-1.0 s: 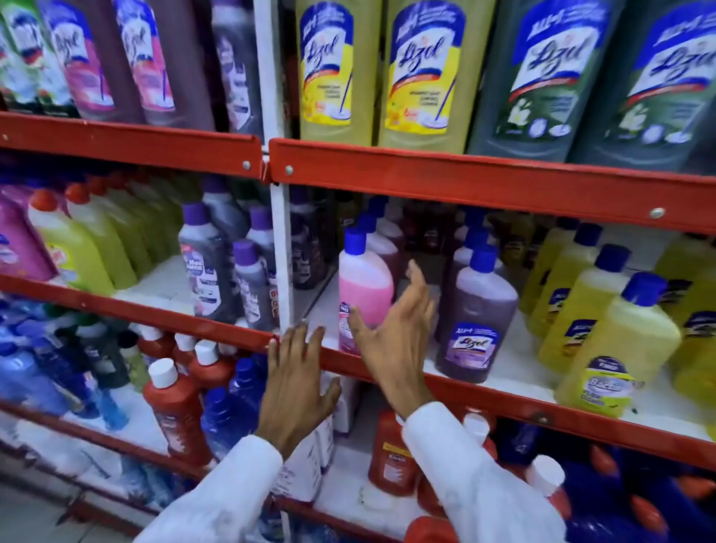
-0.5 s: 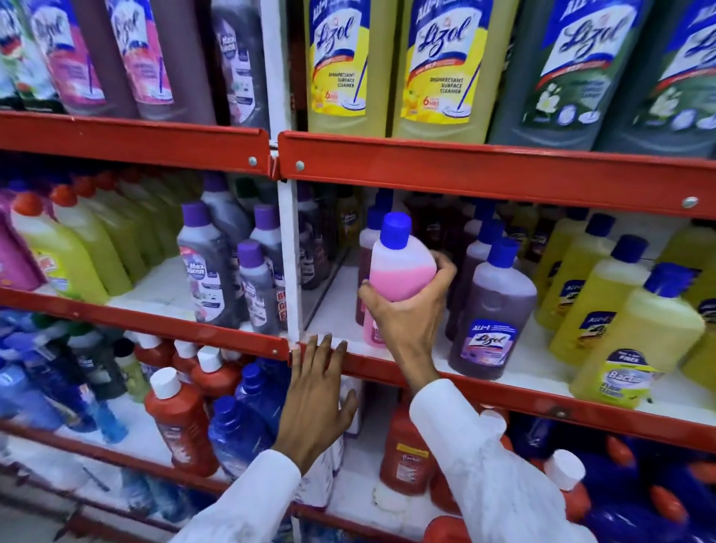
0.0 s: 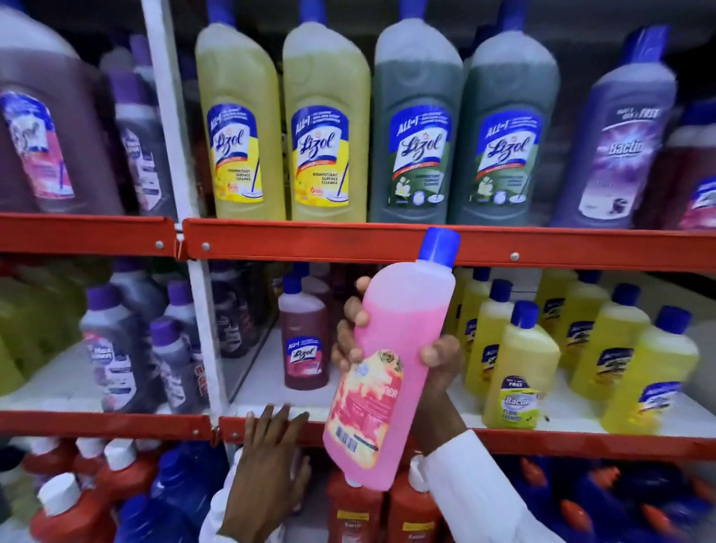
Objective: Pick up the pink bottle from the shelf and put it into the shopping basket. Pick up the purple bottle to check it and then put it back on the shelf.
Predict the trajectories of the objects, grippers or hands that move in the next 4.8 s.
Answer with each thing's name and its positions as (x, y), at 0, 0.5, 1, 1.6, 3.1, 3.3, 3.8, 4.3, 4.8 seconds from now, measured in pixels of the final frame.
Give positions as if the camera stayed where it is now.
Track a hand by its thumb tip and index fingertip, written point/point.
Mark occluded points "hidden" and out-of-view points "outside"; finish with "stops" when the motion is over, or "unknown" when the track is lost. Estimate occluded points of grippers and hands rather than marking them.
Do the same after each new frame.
pink bottle with blue cap: (389, 360) (428, 392) outside outside hidden hidden hidden hidden hidden
purple Lizol bottle: (450, 327) (450, 327) (450, 327) (450, 327) (456, 355) (495, 380) (475, 343) (412, 359) (405, 363)
left hand: (311, 478)/(305, 423) (342, 500)/(325, 415) outside outside (364, 458)/(364, 423) (366, 456)/(364, 425) (365, 459)/(362, 429) (363, 458)/(367, 423) (368, 462)/(364, 419)
right hand: (394, 337)/(340, 286) (387, 404)/(438, 336) outside/(473, 526) outside (439, 341)/(435, 314) (503, 355)/(415, 320) (427, 332)/(495, 310) (375, 351)/(432, 329) (372, 368)/(429, 334)

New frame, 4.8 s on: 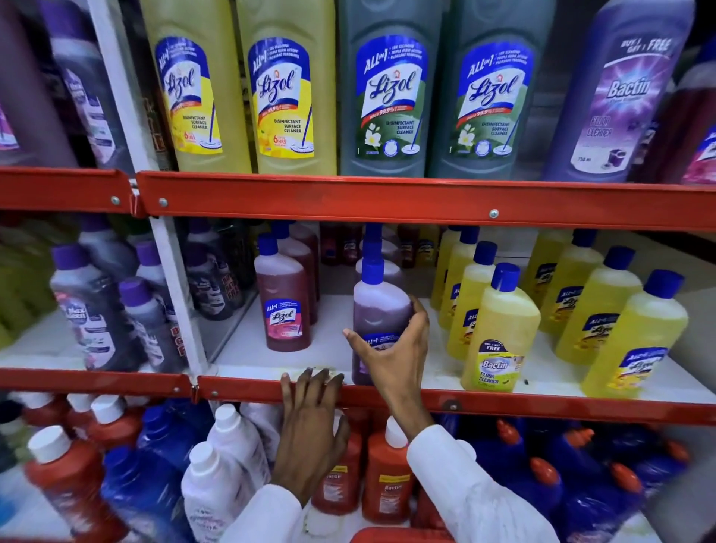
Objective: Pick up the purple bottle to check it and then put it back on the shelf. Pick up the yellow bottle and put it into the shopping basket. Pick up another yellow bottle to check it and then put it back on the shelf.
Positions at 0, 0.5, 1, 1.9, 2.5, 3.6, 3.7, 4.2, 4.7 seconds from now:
yellow Bactin bottle: (500, 331) (504, 326) (590, 335) (658, 385) outside outside outside hidden hidden
yellow Lizol bottle: (638, 337) (638, 337) (638, 337) (638, 337) (638, 337) (638, 337) (638, 337) (641, 334) outside
left hand: (342, 419)/(341, 379) (444, 427)/(444, 386) (453, 430)/(453, 394) (503, 471)/(484, 402) outside (569, 479)/(577, 452) (577, 444)/(576, 406) (534, 442)/(542, 385) (533, 440)/(544, 386)
right hand: (346, 330)/(407, 296) (466, 338)/(541, 316) (575, 348)/(547, 296) (579, 370)/(651, 335) outside/(554, 542) (643, 450)/(647, 431) (645, 406)/(683, 380) (609, 348)/(684, 313) outside

